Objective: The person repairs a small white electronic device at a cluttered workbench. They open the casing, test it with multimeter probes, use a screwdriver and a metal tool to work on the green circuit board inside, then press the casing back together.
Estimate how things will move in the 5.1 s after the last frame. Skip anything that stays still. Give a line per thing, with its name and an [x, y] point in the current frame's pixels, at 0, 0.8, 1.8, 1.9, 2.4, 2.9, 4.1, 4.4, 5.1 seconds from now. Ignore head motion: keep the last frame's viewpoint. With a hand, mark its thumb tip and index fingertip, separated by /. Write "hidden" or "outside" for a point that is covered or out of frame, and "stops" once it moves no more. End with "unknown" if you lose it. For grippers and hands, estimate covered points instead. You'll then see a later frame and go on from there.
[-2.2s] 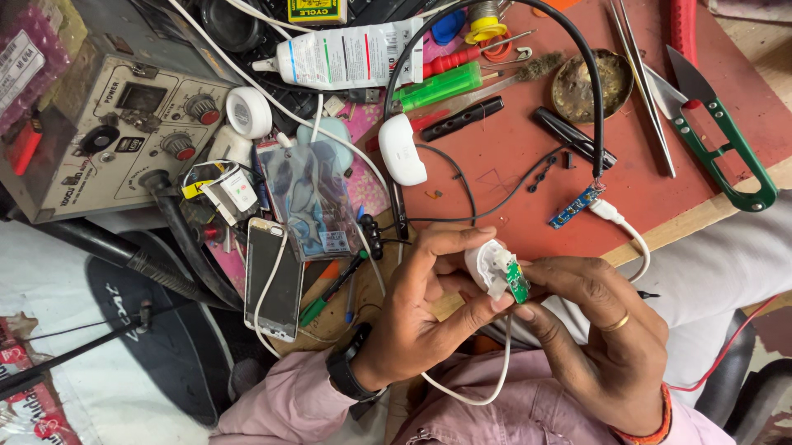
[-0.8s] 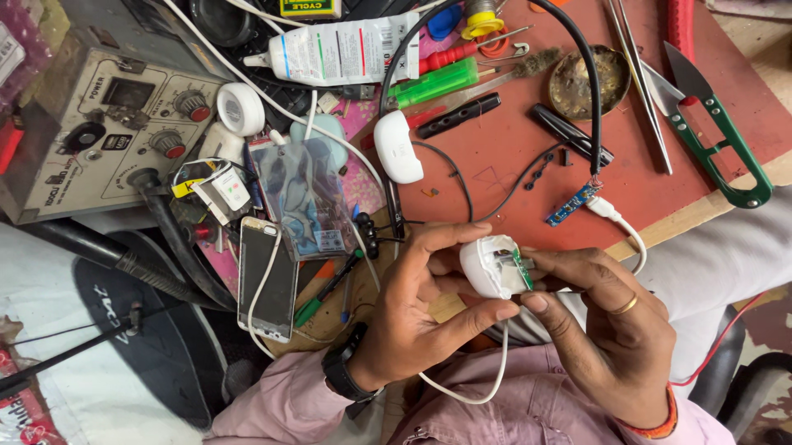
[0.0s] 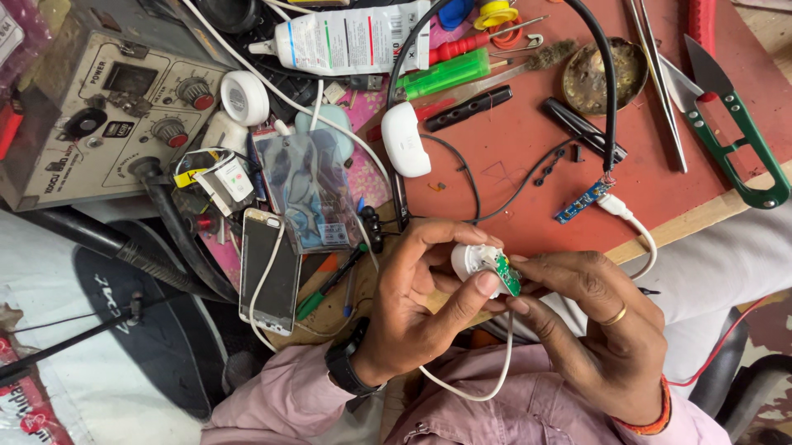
white earbud case with green circuit board: [484, 266] [480, 277] [477, 288] [477, 291] [471, 289] [465, 288] [462, 297] [474, 293] [495, 280]
left hand: [486, 280]/[476, 235] [494, 293]/[477, 262] [495, 303]/[491, 265] [495, 307]/[491, 267] [487, 305]/[493, 265] [474, 307]/[491, 270] [453, 282]/[483, 285] [467, 282]/[504, 248] [501, 315]/[513, 261]
right hand: [515, 304]/[528, 261] [514, 299]/[525, 265] [525, 294]/[529, 279] [532, 293]/[534, 273] [518, 294]/[521, 279] [528, 324]/[513, 301] [530, 320]/[539, 308] [533, 307]/[547, 283] [528, 298]/[547, 278]

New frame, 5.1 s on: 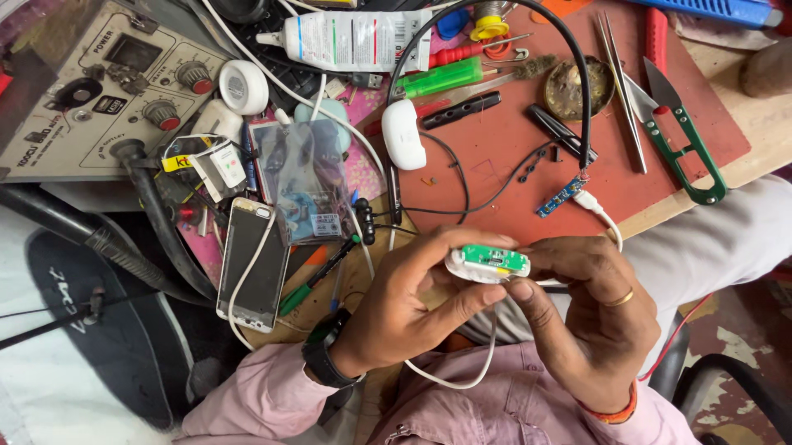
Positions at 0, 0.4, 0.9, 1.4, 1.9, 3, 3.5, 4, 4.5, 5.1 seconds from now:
white earbud case with green circuit board: [488, 262] [471, 257] [467, 243] [473, 256] [471, 254] stops
red-handled screwdriver: [464, 52] [464, 52] [464, 52] [464, 52] hidden [645, 232] [627, 231] [635, 228] [626, 220] [625, 227]
left hand: [495, 291]/[505, 243] [481, 280]/[481, 227] [477, 267]/[479, 222] [488, 280]/[495, 233] [479, 270]/[488, 236] [485, 263]/[495, 231] [485, 265]/[495, 230] [491, 264]/[502, 228] [484, 261]/[493, 226] [492, 271]/[497, 227]
right hand: [516, 280]/[534, 260] [495, 287]/[512, 260] [713, 157]/[733, 145] [623, 50]/[623, 24] [457, 54]/[435, 13] [604, 237]/[701, 200] [585, 235]/[673, 197] [595, 230]/[682, 183] [586, 229]/[589, 210] [589, 230]/[684, 190]

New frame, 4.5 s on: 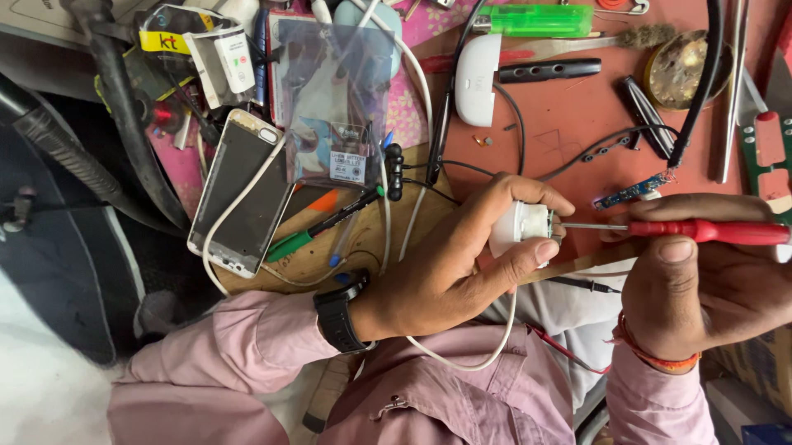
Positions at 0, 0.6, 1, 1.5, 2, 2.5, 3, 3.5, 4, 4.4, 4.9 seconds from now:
white earbud case with green circuit board: [521, 227] [524, 230] [522, 230] [527, 229] [518, 230] [518, 231] [518, 231] [515, 223] [512, 218] [507, 210] [476, 200]
red-handled screwdriver: [699, 231] [689, 237] [686, 241] [684, 251] [664, 256] [652, 256] [630, 251] [635, 242] [623, 231] [651, 201] [700, 218]
left hand: [545, 250]/[560, 210] [552, 262]/[560, 212] [551, 259]/[557, 215] [558, 259]/[559, 212] [541, 256]/[545, 220] [540, 259]/[544, 219] [539, 258]/[538, 219] [538, 250]/[542, 210] [536, 247]/[539, 209] [530, 232]/[531, 190] [480, 222]/[489, 179]
right hand: [675, 236]/[665, 213] [662, 236]/[781, 213] [655, 235]/[764, 224] [677, 247]/[720, 260] [647, 257]/[678, 218] [663, 253]/[673, 219] [675, 284]/[686, 230] [677, 272]/[669, 222] [689, 249]/[653, 218] [701, 226]/[694, 198] [720, 225]/[732, 208]

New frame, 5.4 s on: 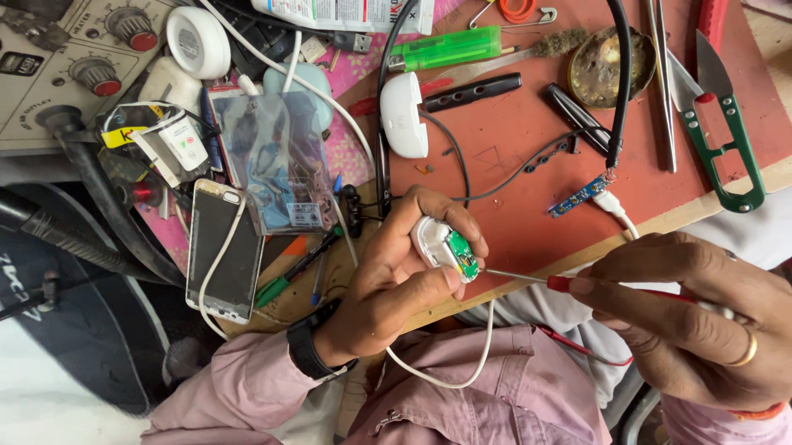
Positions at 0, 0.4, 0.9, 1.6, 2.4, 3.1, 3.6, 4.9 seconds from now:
white earbud case with green circuit board: [444, 247] [448, 248] [456, 251] [451, 246] [449, 247] [443, 240] [444, 247] [396, 246]
red-handled screwdriver: [613, 290] [607, 287] [590, 286] [574, 284] [556, 280] [588, 278] [545, 286] [520, 235]
left hand: [452, 281]/[464, 231] [452, 282]/[466, 235] [464, 282]/[477, 234] [462, 275]/[474, 226] [463, 273]/[472, 221] [457, 265]/[457, 215] [456, 274]/[459, 223] [407, 273]/[404, 210]
right hand: [604, 301]/[606, 282] [592, 297]/[588, 272] [588, 290]/[593, 254] [581, 304]/[579, 258] [592, 318]/[602, 240] [602, 288]/[596, 248] [500, 288]/[519, 241] [509, 246]/[491, 208]

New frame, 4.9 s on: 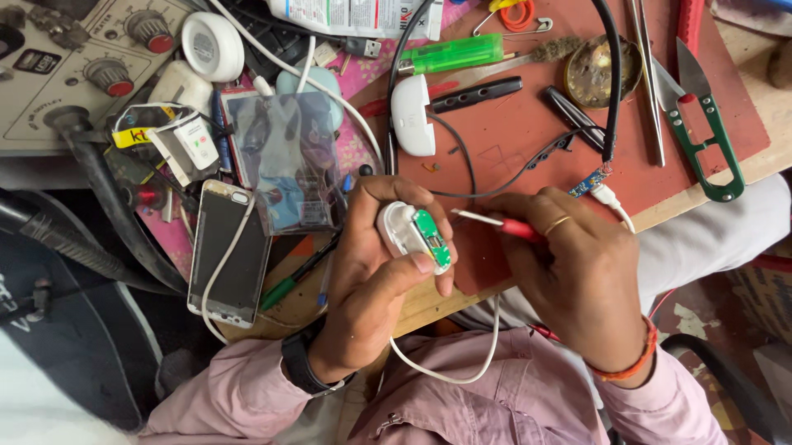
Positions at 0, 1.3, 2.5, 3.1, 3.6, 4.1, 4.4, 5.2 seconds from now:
white earbud case with green circuit board: [412, 236] [475, 267] [474, 269] [472, 265] [470, 265] [470, 265] [462, 259] [460, 256]
red-handled screwdriver: [522, 230] [756, 62] stops
long metal tweezers: [647, 79] [647, 79] [647, 79] [647, 79] [647, 79] [647, 79] [647, 79] [742, 190]
left hand: [424, 261]/[418, 202] [489, 294]/[484, 235] [493, 297]/[488, 244] [491, 293]/[490, 232] [501, 297]/[495, 239] [504, 296]/[497, 245] [498, 284]/[485, 235] [495, 280]/[482, 232]
right hand: [515, 238]/[499, 200] [511, 287]/[520, 258] [550, 262]/[543, 238] [548, 261]/[539, 237] [541, 269]/[537, 251] [535, 274]/[533, 254] [705, 212]/[726, 200] [694, 225]/[721, 226]

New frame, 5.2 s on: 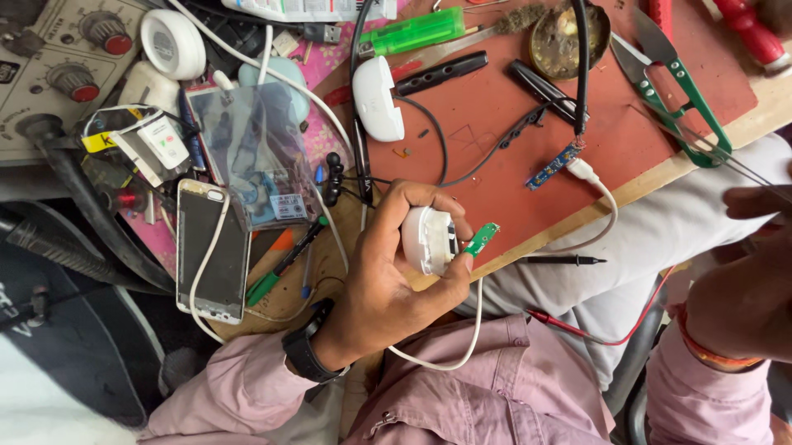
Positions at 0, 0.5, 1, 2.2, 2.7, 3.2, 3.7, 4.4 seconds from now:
long metal tweezers: [718, 153] [614, 280] [575, 289] [579, 282] [576, 282] [574, 283] [567, 284] [549, 280]
right hand: [675, 196]/[703, 195] [601, 275]/[629, 276] [557, 285]/[586, 287] [560, 286]/[590, 284] [560, 289]/[583, 283] [552, 286]/[581, 285] [555, 293]/[585, 291] [540, 280]/[565, 289]

